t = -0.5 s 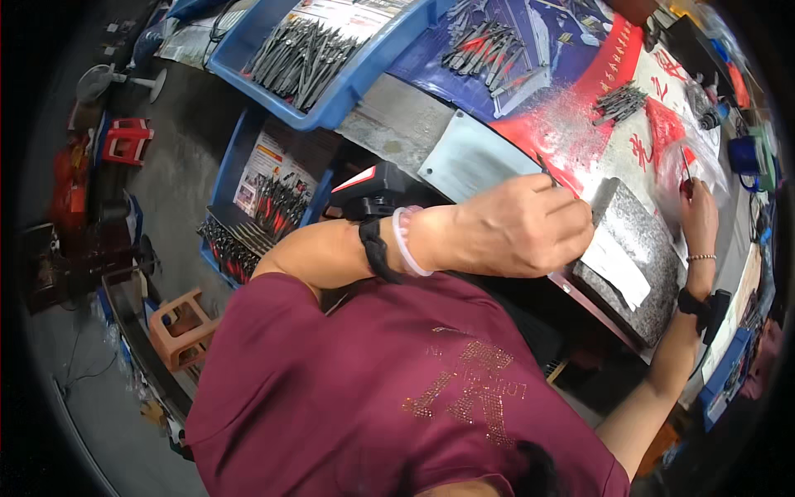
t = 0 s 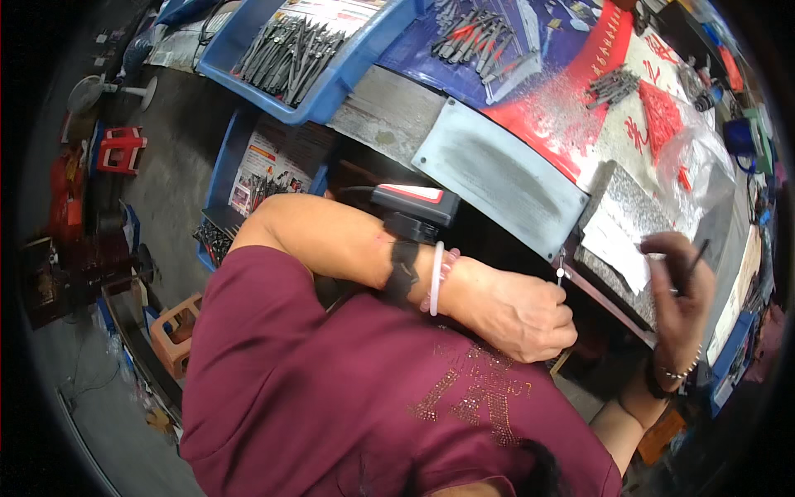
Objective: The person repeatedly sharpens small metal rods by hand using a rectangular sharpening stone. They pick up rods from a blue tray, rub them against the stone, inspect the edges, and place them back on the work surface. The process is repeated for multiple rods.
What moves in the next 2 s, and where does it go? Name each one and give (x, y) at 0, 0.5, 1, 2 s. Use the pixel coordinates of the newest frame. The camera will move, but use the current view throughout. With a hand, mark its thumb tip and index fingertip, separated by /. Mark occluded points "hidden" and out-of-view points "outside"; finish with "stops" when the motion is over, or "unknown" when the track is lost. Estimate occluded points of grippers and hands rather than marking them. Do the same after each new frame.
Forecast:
dark thin metal rod: (693, 263) (438, 206) (411, 275) (458, 225)
left hand: (537, 344)/(536, 327) (495, 356)/(492, 344) (478, 334)/(472, 323) (516, 372)/(513, 362)
right hand: (649, 259)/(653, 241) (418, 286)/(417, 242) (408, 319)/(402, 270) (438, 265)/(431, 253)

